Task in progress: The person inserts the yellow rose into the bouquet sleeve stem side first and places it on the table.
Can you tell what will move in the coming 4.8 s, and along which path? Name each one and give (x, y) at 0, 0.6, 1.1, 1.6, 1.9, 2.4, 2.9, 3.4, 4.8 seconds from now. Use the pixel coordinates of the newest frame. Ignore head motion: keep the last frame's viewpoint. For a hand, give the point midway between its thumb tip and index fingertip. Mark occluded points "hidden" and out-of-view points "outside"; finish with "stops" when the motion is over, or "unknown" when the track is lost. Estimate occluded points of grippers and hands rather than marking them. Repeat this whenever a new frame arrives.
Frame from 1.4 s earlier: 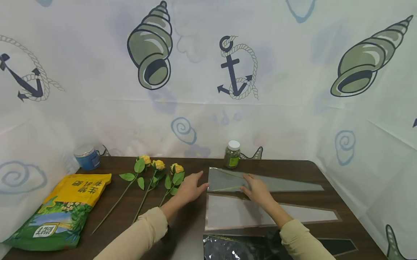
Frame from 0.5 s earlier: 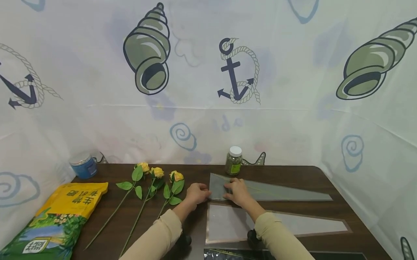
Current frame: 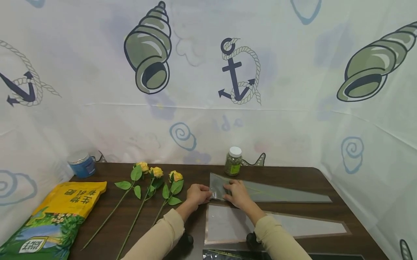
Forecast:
yellow rose with stem: (166, 201) (166, 201) (166, 201) (166, 201) (166, 201) (166, 201) (165, 203) (169, 198) (191, 161)
left hand: (206, 192) (208, 192) (208, 192) (205, 190) (204, 191) (196, 187) (154, 204) (164, 200) (188, 163)
right hand: (218, 191) (213, 183) (211, 182) (215, 181) (217, 180) (217, 180) (217, 179) (218, 180) (213, 178)

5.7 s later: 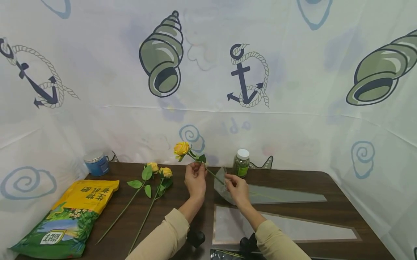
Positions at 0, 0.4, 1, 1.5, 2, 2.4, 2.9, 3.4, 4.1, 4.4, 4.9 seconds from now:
yellow rose with stem: (204, 166) (208, 170) (211, 173) (209, 174) (210, 172) (213, 173) (216, 176) (215, 176) (215, 176) (216, 176) (220, 177)
left hand: (197, 164) (201, 168) (204, 172) (199, 171) (201, 170) (204, 171) (205, 172) (200, 172) (194, 169) (194, 168) (201, 170)

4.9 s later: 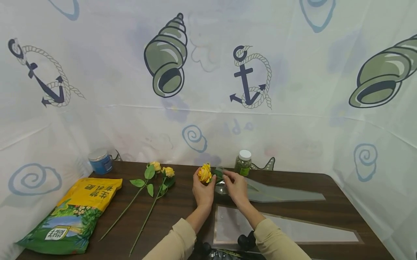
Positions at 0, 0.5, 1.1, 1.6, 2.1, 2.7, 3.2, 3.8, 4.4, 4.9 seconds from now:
gray bouquet sleeve: (263, 193) (263, 191) (263, 190) (264, 189) (269, 190) (272, 192) (272, 192) (271, 192) (270, 191) (274, 193)
yellow rose with stem: (222, 177) (222, 177) (226, 180) (230, 181) (237, 184) (238, 186) (240, 187) (241, 190) (246, 190) (249, 190)
left hand: (203, 170) (202, 170) (209, 173) (213, 177) (212, 177) (213, 181) (213, 184) (214, 193) (215, 191) (214, 187)
right hand: (218, 173) (218, 173) (218, 172) (219, 171) (238, 184) (240, 185) (240, 188) (240, 188) (241, 190) (245, 189)

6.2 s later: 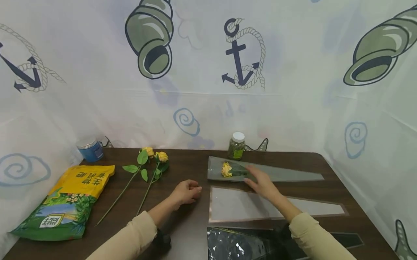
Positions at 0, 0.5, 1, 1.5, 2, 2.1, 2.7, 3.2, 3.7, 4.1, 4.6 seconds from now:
left hand: (194, 188) (200, 205) (207, 208) (209, 209) (212, 206) (213, 205) (214, 203) (210, 200) (207, 200) (206, 197) (197, 186)
right hand: (238, 176) (219, 201) (219, 201) (219, 201) (220, 198) (219, 197) (214, 194) (216, 193) (223, 192) stops

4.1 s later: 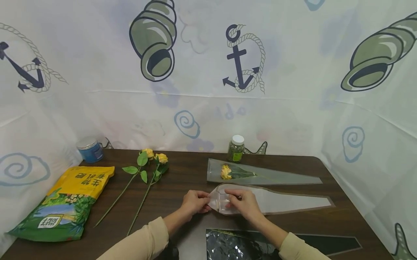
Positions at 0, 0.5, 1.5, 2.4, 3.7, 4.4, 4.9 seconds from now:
pale pink bouquet sleeve: (268, 201) (270, 208) (271, 208) (270, 208) (267, 205) (269, 208) (275, 218)
yellow rose with stem: (150, 185) (150, 185) (150, 185) (186, 164) (192, 168) (189, 168) (191, 171)
left hand: (206, 199) (197, 188) (147, 183) (179, 157) (184, 162) (180, 162) (182, 165)
right hand: (222, 194) (221, 193) (220, 193) (220, 192) (218, 190) (222, 185) (220, 183)

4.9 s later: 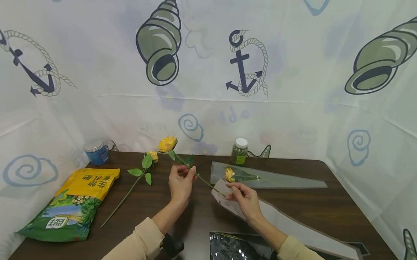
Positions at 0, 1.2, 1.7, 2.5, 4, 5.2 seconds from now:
pale pink bouquet sleeve: (279, 222) (271, 224) (270, 207) (272, 213) (270, 215) (269, 203)
yellow rose with stem: (195, 173) (208, 179) (200, 193) (203, 189) (211, 181) (218, 185)
left hand: (186, 168) (197, 175) (193, 186) (190, 185) (200, 176) (207, 181)
right hand: (224, 186) (219, 181) (219, 182) (219, 184) (219, 179) (219, 176)

